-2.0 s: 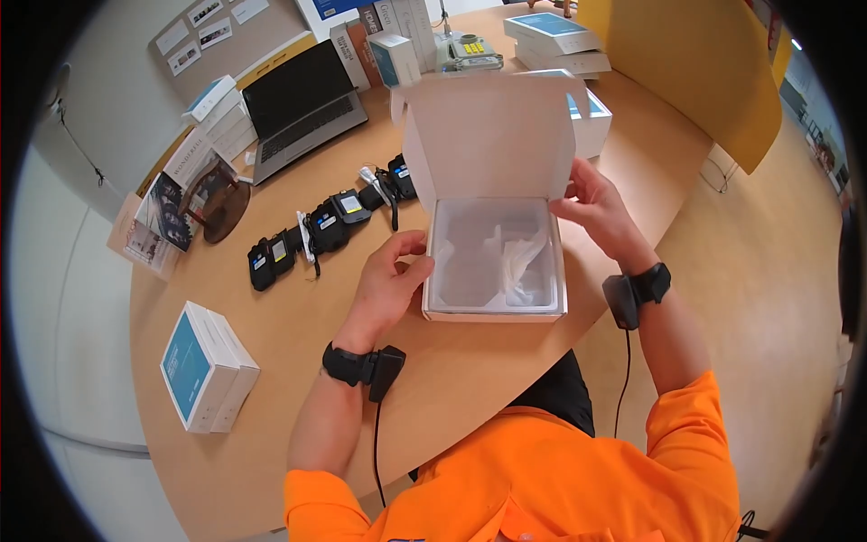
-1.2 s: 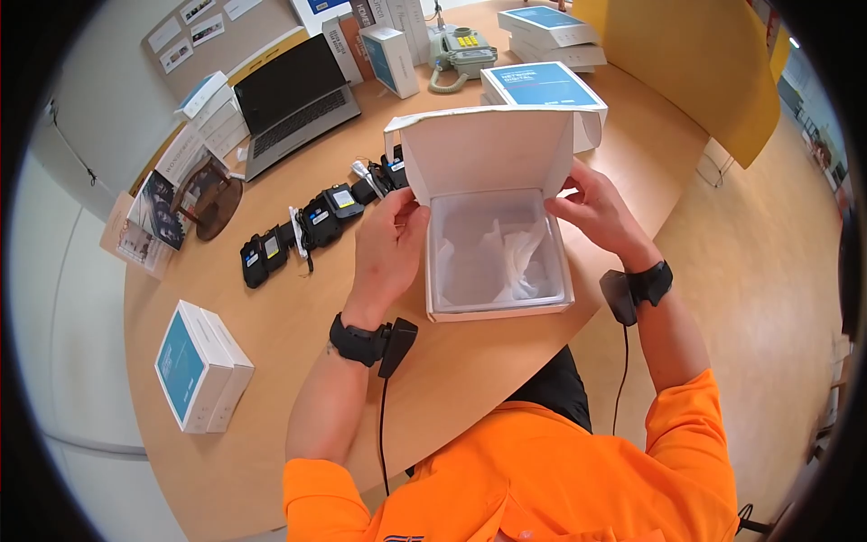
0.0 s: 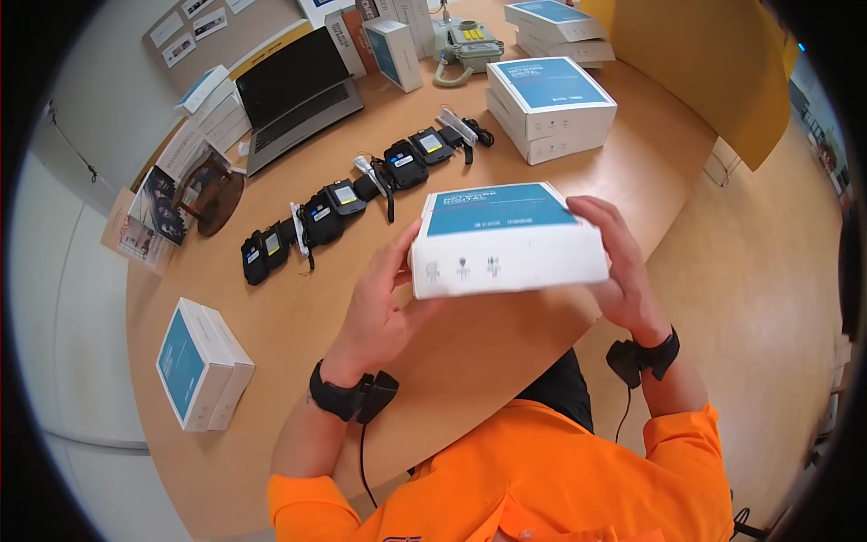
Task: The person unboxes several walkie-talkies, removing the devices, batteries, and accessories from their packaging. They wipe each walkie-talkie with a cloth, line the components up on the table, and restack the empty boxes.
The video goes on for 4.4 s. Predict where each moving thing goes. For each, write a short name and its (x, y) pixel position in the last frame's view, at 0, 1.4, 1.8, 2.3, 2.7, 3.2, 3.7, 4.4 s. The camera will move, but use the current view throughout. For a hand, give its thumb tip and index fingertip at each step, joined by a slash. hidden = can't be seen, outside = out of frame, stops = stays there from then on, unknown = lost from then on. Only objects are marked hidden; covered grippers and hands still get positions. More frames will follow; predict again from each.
white and teal cardboard box: (504, 241) (490, 197) (490, 208) (469, 216) (550, 52) (539, 68) (549, 68) (549, 68)
white and teal cardboard box: (188, 362) (188, 362) (188, 362) (188, 362) (188, 362) (188, 362) (188, 362) (160, 389)
left hand: (445, 296)/(419, 221) (449, 215)/(394, 149) (418, 206)/(406, 164) (397, 265)/(383, 207) (373, 333)/(370, 309) (371, 335)/(372, 316) (152, 415)/(142, 411) (157, 441)/(154, 428)
right hand: (576, 258)/(574, 203) (588, 118)/(547, 142) (577, 188)/(545, 165) (517, 243)/(486, 163) (585, 75)/(575, 39) (541, 128)/(526, 80) (282, 367)/(266, 333) (178, 401)/(172, 364)

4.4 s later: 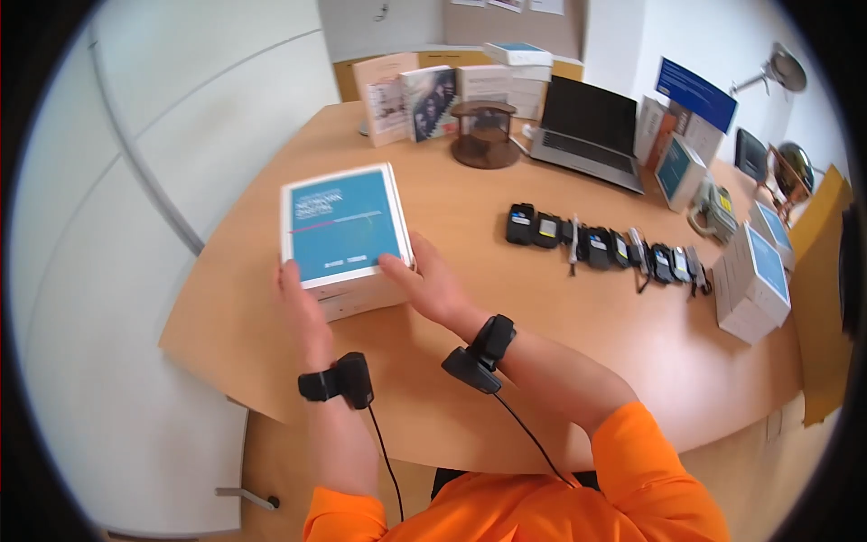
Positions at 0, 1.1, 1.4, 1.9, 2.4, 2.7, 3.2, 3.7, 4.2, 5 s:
white and teal cardboard box: (344, 226) (686, 367) (683, 356) (660, 353) (666, 352) stops
coiled black cable: hidden hidden (650, 339) (650, 339) (660, 336) (628, 267) (537, 220) (505, 224) stops
antenna in clear sleeve: hidden hidden (677, 330) (677, 330) (677, 330) (677, 330) (677, 330) (686, 335) (546, 212) (493, 222)
black power adapter: hidden (623, 375) (623, 375) (623, 375) (623, 375) (623, 375) (623, 375) (623, 375) (623, 375) (640, 383)
left hand: (288, 262)/(289, 248) (635, 335)/(636, 334) (634, 356)/(628, 336) (634, 342)/(635, 323) (660, 329)/(657, 326) (641, 284)/(632, 282) (568, 228)/(565, 228) (661, 330)/(658, 324) (540, 226)/(530, 236) (647, 380)/(659, 364)
right hand: (382, 259)/(392, 224) (732, 395)/(746, 382) (750, 292)/(770, 274) (705, 329)/(698, 324) stops

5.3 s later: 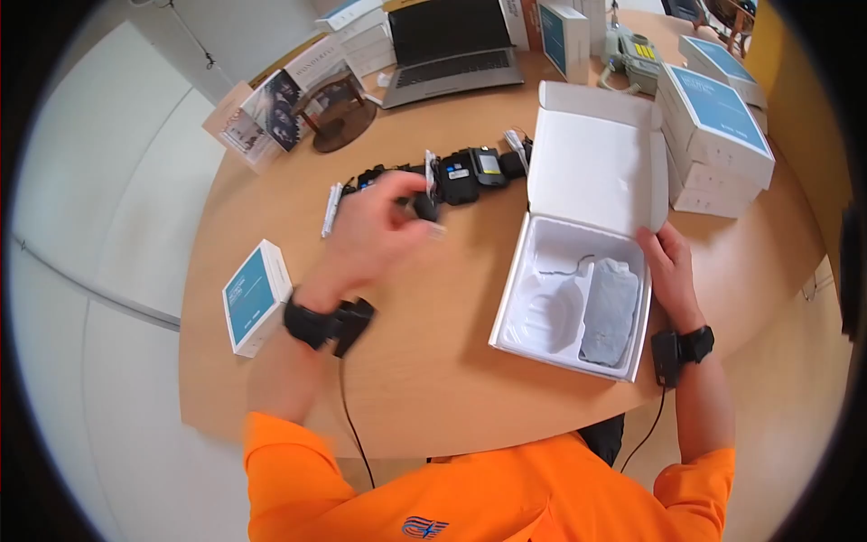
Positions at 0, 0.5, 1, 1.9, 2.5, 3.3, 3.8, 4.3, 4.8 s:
black power adapter: (424, 207) (324, 212) stops
black walkie-talkie: (610, 314) (610, 314) (610, 314) (617, 287) (619, 273) (730, 288) (710, 282) (671, 260) (341, 283)
translucent plastic bag: (610, 312) (610, 312) (610, 312) (615, 281) (617, 266) (615, 324) (617, 337) (602, 323) (602, 323)
left hand: (421, 227)/(423, 191) (320, 225)/(327, 195) (432, 213)/(441, 194) (626, 271)/(619, 242) (625, 181)/(629, 199) (609, 278)/(628, 257) (604, 335)/(611, 321) (596, 289)/(589, 194) (292, 250)/(334, 247)

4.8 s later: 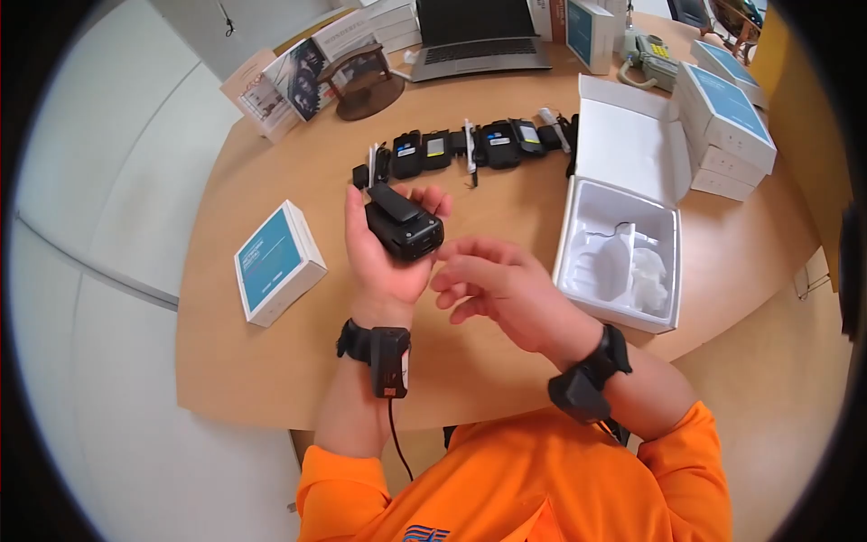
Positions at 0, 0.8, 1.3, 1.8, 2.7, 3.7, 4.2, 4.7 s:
black walkie-talkie: (404, 226) (404, 239) (401, 242) (401, 244) (328, 221) (326, 192) (321, 187) (332, 170)
black battery with belt clip: hidden hidden hidden hidden (421, 238) (333, 178) (344, 180) (353, 165)
left hand: (350, 191)/(400, 189) (361, 205)/(397, 212) (359, 209)/(408, 224) (361, 212)/(403, 222) (321, 207)/(316, 206) (315, 190)/(308, 191) (342, 180)/(327, 174) (354, 169)/(338, 158)
right hand: (451, 263)/(438, 259) (423, 261)/(417, 266) (425, 267)/(417, 268) (425, 268)/(419, 271) (447, 226)/(446, 232) (345, 199)/(340, 194) (360, 171)/(361, 154) (717, 211)/(710, 212)

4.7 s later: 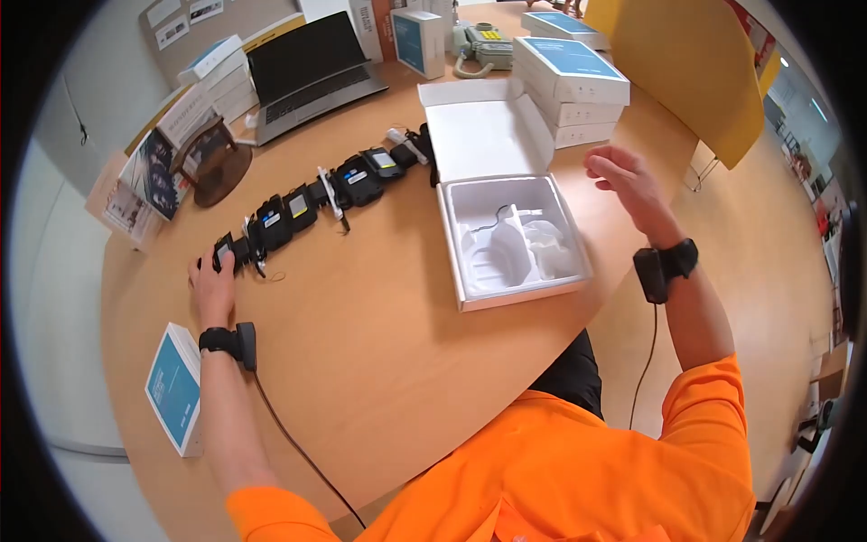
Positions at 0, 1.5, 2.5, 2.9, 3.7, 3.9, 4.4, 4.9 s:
white and teal cardboard box: (509, 220) (513, 217) (534, 215) (532, 196) (530, 215) (528, 215) (569, 10) (576, 48)
left hand: (226, 256)/(209, 249) (450, 212)/(440, 179) (490, 273)/(460, 193) (503, 229)/(443, 165) (481, 207)/(462, 172) (475, 203)/(465, 174) (416, 311)/(396, 269) (425, 318)/(416, 291)
right hand: (592, 157)/(585, 162) (573, 190)/(560, 152) (596, 226)/(594, 176) (619, 177)/(583, 133) (619, 191)/(588, 169) (613, 193)/(594, 168) (658, 47)/(661, 5) (609, 96)/(618, 54)

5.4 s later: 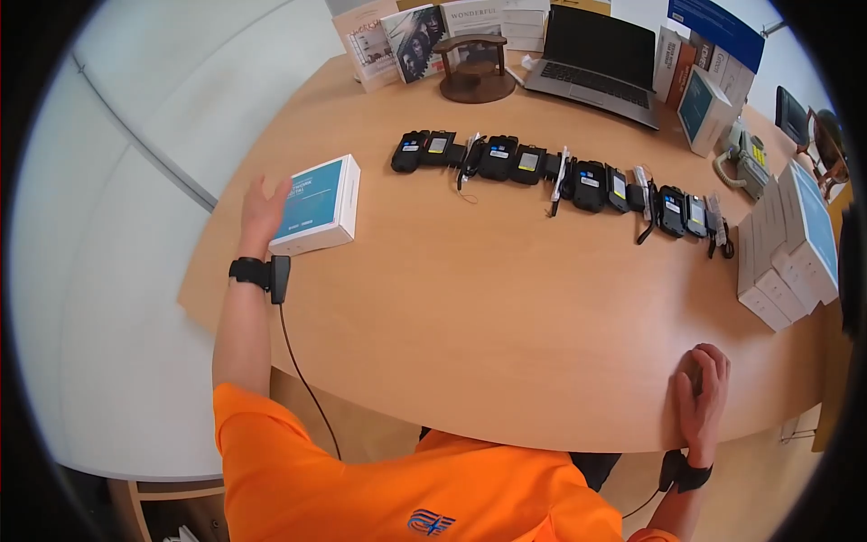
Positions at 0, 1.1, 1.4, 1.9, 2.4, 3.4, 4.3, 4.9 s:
white and teal cardboard box: (313, 205) (574, 316) (593, 324) (592, 345) (615, 323) stops
antenna in clear sleeve: hidden hidden hidden hidden (609, 302) hidden (491, 179) (385, 159)
coiled black cable: hidden hidden hidden hidden (634, 304) (646, 297) (448, 202) (372, 143)
left hand: (284, 182)/(265, 179) (535, 375)/(529, 284) (563, 351)/(558, 288) (534, 284)/(562, 279) (549, 331)/(554, 284) (611, 287)/(611, 282) (467, 208)/(458, 204) (355, 148)/(353, 148)
right hand: (686, 379)/(697, 355) (599, 412)/(647, 361) (614, 415)/(649, 369) (608, 443)/(647, 401) (749, 247)/(768, 227) (694, 278)/(701, 261) (691, 278)/(691, 267) (688, 277)/(687, 268)

